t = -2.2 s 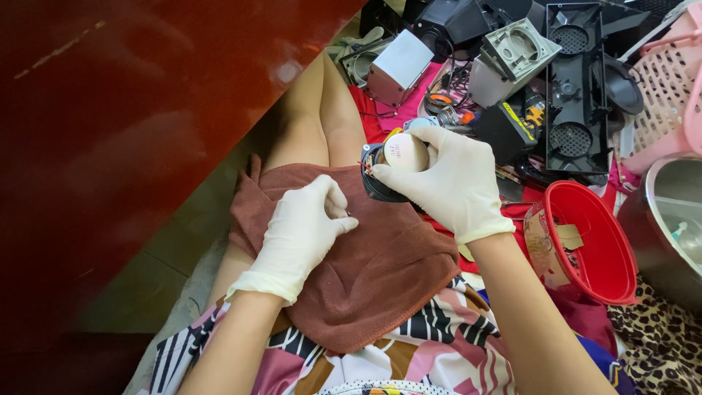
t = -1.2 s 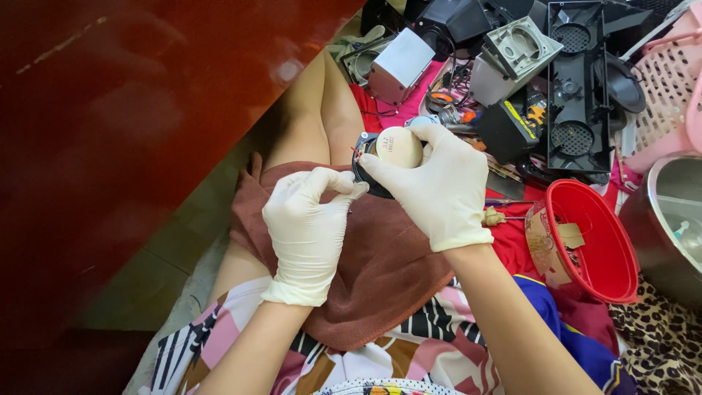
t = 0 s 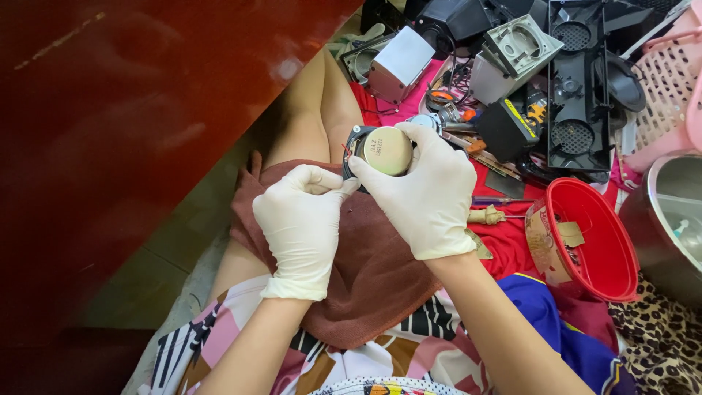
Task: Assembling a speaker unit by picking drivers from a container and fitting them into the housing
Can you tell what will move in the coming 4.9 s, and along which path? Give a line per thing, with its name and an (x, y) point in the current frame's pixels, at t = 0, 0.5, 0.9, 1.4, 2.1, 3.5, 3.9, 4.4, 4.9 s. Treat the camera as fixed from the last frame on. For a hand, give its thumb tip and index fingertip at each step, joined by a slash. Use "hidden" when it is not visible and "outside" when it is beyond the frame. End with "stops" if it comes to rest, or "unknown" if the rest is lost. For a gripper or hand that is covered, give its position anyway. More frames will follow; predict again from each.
black speaker driver with silver magnet: (380, 157) (375, 157) (376, 159) (378, 160) (368, 181) (335, 185) (323, 183) (324, 184) (326, 178)
tiny metal screw: (350, 208) (350, 208) (350, 208) (350, 208) hidden hidden (346, 217) (350, 199) (354, 180)
left hand: (353, 185)/(342, 184) (349, 183)/(335, 187) (344, 184)/(334, 183) (329, 166)/(338, 181) (351, 203)/(363, 157) (342, 197)/(325, 150) (322, 193)/(312, 153) (326, 195)/(315, 152) (341, 190)/(311, 159)
right hand: (360, 160)/(396, 134) (358, 164)/(390, 132) (358, 160)/(391, 137) (357, 159)/(394, 138) (352, 196)/(370, 160) (400, 168)/(397, 167) (352, 219)/(361, 217) (360, 198)/(359, 195) (366, 186)/(359, 179)

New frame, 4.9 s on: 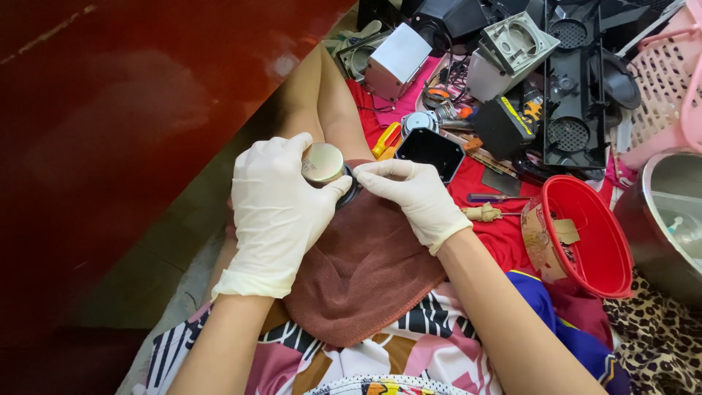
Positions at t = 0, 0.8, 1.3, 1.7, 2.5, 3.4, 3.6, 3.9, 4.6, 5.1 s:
black speaker driver with silver magnet: (328, 171) (327, 171) (327, 171) (327, 170) (328, 170) (364, 178) (371, 182) (373, 181) (452, 172) (431, 168)
left hand: (343, 183)/(313, 151) (343, 178)/(311, 143) (343, 182)/(315, 151) (343, 178)/(314, 154) (343, 175)/(312, 147) (370, 190)/(343, 125) (378, 197)/(354, 133) (374, 198)/(358, 134) (377, 164)/(374, 135) (390, 167)/(384, 172)
right hand: (368, 180)/(360, 173) (370, 177)/(360, 172) (367, 180)/(361, 175) (368, 176)/(362, 177) (368, 178)/(361, 172) (358, 181)/(374, 167) (368, 195)/(386, 175) (369, 196)/(391, 186) (444, 171)/(484, 181) (427, 164)/(455, 160)

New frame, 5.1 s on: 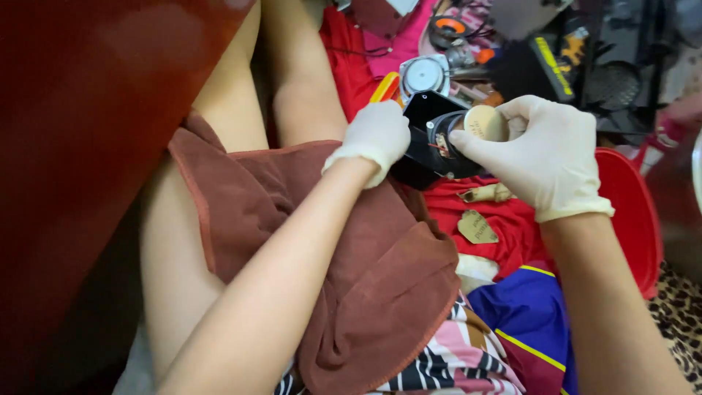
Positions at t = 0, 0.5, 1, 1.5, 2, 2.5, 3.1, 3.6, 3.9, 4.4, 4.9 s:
black speaker driver with silver magnet: (466, 137) (458, 132) (456, 143) (460, 148) (464, 155) (464, 159) (460, 160) stops
left hand: (404, 122)/(395, 127) (409, 130)/(409, 142) (415, 143)/(407, 154) (418, 146)/(418, 150) (425, 147)/(428, 148) (421, 150)/(427, 150) stops
right hand: (462, 134)/(501, 125) (458, 145)/(481, 109) (452, 157)/(479, 123) (453, 162)/(473, 133) (453, 170)/(483, 146) (453, 170)/(483, 161) (446, 176)/(477, 168) (447, 175)/(474, 161) stops

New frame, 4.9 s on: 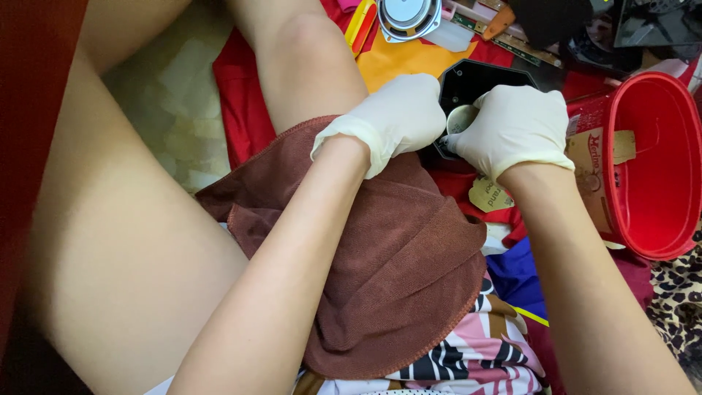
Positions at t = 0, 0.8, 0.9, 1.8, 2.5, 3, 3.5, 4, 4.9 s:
left hand: (422, 120)/(424, 118) (422, 120)/(424, 121) (425, 117)/(428, 117) (424, 122)/(427, 121) (428, 124)/(427, 125) (431, 107)/(431, 127) (427, 111)/(431, 128) (425, 107)/(428, 128) (438, 121)/(426, 123)
right hand: (454, 138)/(480, 122) (546, 91)/(533, 84) (564, 87)/(553, 81) (552, 105)/(544, 94) (488, 111)/(499, 93) (454, 136)/(474, 111) (447, 147)/(470, 115) (448, 134)/(469, 113) (473, 127)/(511, 108)

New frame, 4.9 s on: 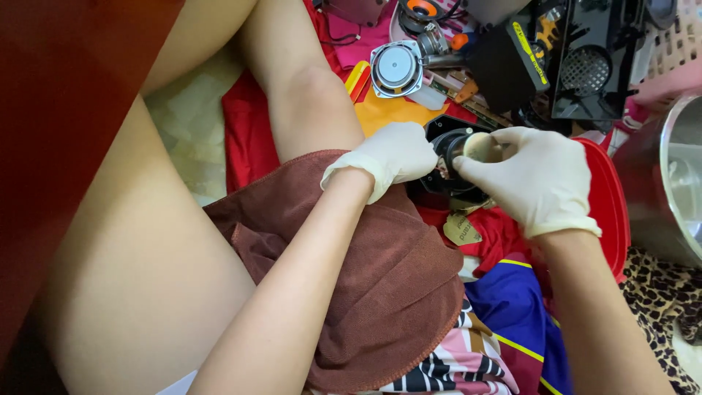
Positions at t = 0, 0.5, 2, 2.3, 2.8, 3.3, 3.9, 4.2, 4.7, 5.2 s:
black speaker driver with silver magnet: (463, 157) (515, 128) (468, 145) (437, 119) (391, 111) (403, 129) (348, 94) (353, 115) (360, 109) (377, 107)
left hand: (429, 155)/(417, 156) (420, 88)/(427, 87) (508, 214)/(452, 77) (468, 166)/(436, 83) (391, 105)/(380, 70) (401, 89)/(416, 104) (297, 51)/(388, 38) (298, 69)/(402, 61) (318, 74)/(388, 63) (337, 66)/(374, 70)
right hand: (462, 163)/(493, 149) (544, 128)/(554, 111) (454, 104)/(428, 98) (448, 106)/(420, 95) (449, 110)/(415, 99) (457, 121)/(457, 114) (501, 138)/(494, 149) (470, 136)/(465, 132) (468, 132)/(461, 131) (422, 112)/(421, 138)

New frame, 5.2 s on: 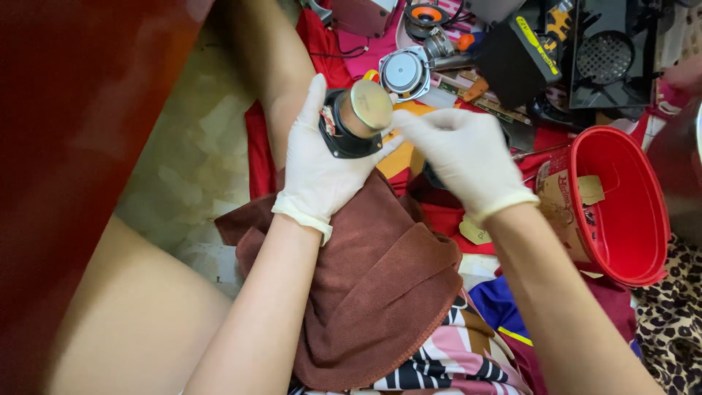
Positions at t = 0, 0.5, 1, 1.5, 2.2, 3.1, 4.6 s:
black speaker driver with silver magnet: (358, 117) (423, 97) (641, 76) (595, 40) outside stops
small orange and black speaker driver: (424, 19) (424, 19) (424, 19) (428, 14) (291, 95) (245, 175) (277, 186)
brown cloth: (362, 282) (362, 282) (362, 282) (362, 282) (362, 282) (315, 270) (314, 274)
left hand: (317, 83)/(354, 83) (386, 14)/(437, 55) (434, 10)/(417, 22) (418, 8)/outside (258, 59)/(287, 59) (234, 132)/(261, 118) (254, 135)/(279, 145)
right hand: (400, 118)/(406, 142) (418, 98)/(440, 114) (650, 70)/(648, 111) (582, 43)/(607, 67) (481, 41)/(468, 54) (319, 157)/(316, 146) (280, 145)/(282, 136)

